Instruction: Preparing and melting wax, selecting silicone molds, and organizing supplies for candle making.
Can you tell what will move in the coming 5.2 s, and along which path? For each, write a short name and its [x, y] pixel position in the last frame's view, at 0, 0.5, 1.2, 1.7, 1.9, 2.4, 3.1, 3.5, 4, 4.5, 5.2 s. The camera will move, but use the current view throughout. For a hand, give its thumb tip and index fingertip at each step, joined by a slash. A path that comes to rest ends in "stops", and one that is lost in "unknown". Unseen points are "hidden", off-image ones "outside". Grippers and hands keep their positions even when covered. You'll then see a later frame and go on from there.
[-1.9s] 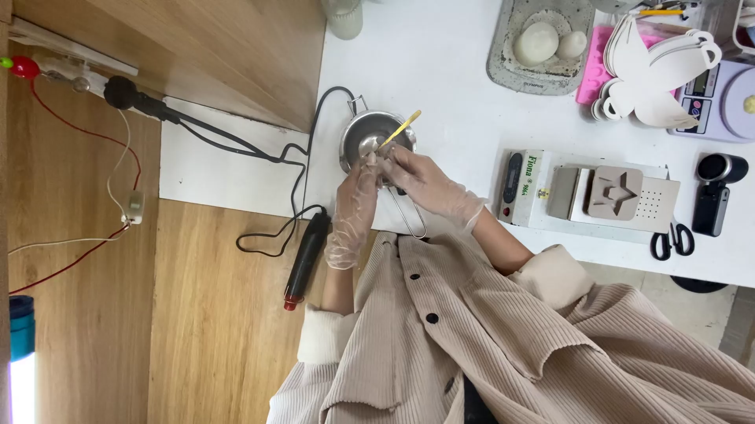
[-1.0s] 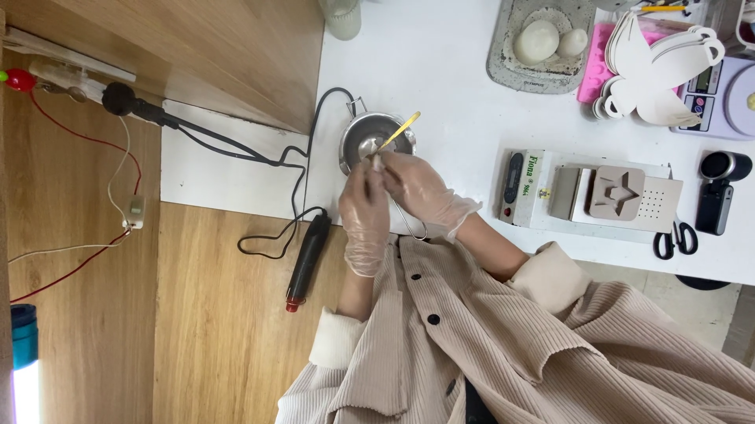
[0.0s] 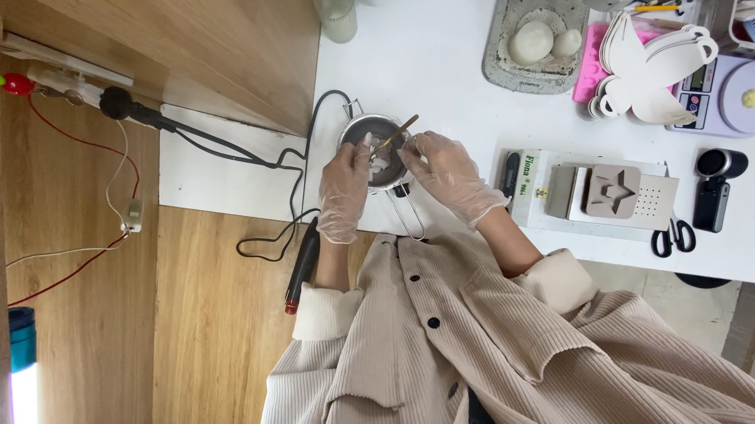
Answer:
white wax piece: [366, 141] [362, 172] [377, 150] [380, 145] [378, 146] [366, 158] [367, 154] [371, 153] [365, 164] [365, 157] [360, 151]
left hand: [366, 139]/[363, 170] [318, 154]/[349, 141] [365, 143]/[375, 158] [378, 149]/[379, 141] [379, 153]/[378, 148] [341, 154]/[369, 162] [358, 149]/[371, 170] [365, 150]/[366, 171] [347, 146]/[369, 163] [358, 144]/[374, 183] [350, 148]/[372, 161]
right hand: [403, 156]/[412, 152] [370, 189]/[391, 174] [391, 149]/[380, 154] [389, 136]/[381, 158] [387, 140]/[377, 155] [382, 148]/[403, 153] [371, 158]/[378, 171] [374, 157]/[383, 156] [382, 151]/[392, 149] [370, 162]/[377, 164] [369, 157]/[360, 165]

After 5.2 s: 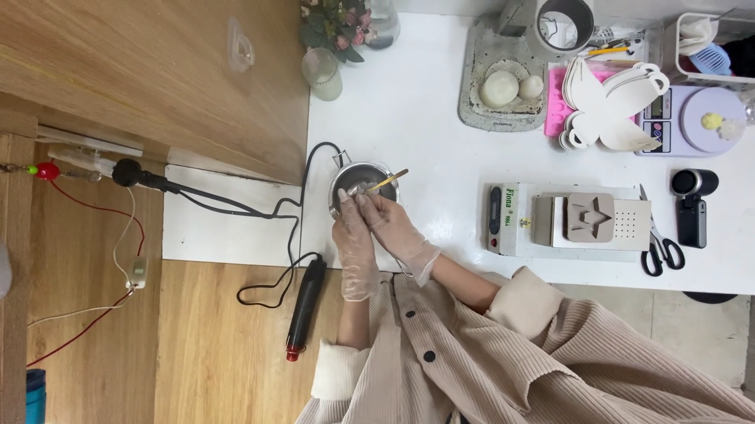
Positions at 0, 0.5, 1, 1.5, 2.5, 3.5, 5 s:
gold metal stirring spoon: [387, 180] [387, 180] [387, 180] [387, 180] [371, 182] [399, 192] [496, 217]
left hand: [343, 195]/[365, 204] [339, 203]/[350, 215] [344, 204]/[357, 233] [339, 186]/[338, 204] [322, 204]/[333, 222] [342, 256]/[343, 272] [507, 266]/[483, 270]
right hand: [362, 201]/[354, 210] [351, 211]/[349, 217] [357, 212]/[358, 217] [374, 203]/[379, 191] [391, 167]/[391, 165] [402, 187]/[396, 185] [622, 238]/[607, 219]

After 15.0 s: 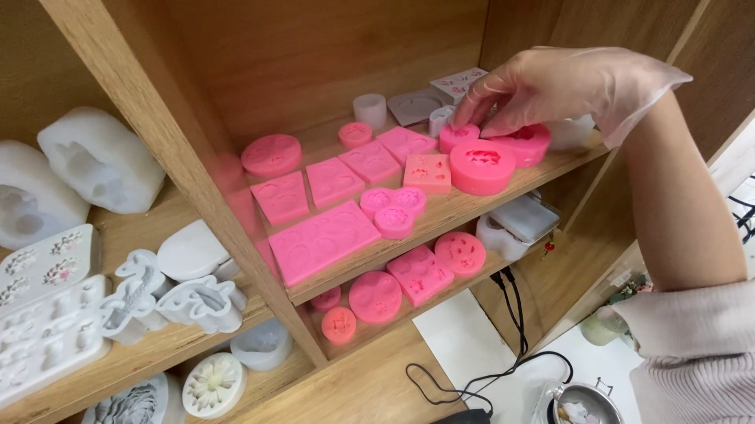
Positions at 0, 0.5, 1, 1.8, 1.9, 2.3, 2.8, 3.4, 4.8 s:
small round pink silicone mold: [458, 137] [457, 127] [533, 196] outside outside outside outside outside outside
right hand: [482, 138]/[465, 128] [477, 133]/[465, 120] [545, 225]/[565, 194] outside outside outside outside outside outside

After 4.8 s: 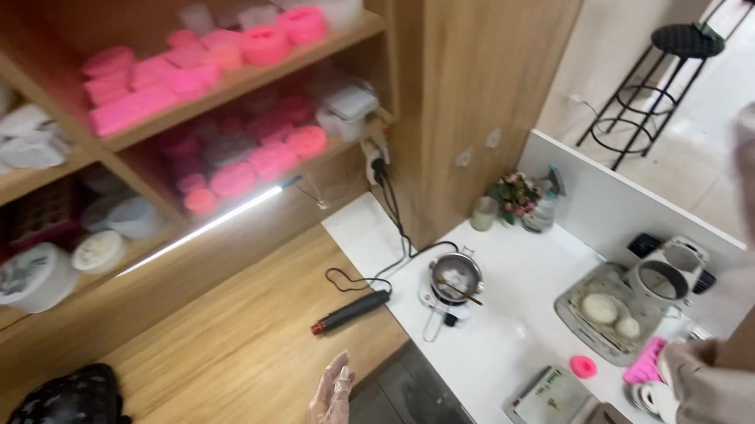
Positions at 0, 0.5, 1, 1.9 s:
small round pink silicone mold: [583, 366] [583, 366] [583, 366] [567, 348]

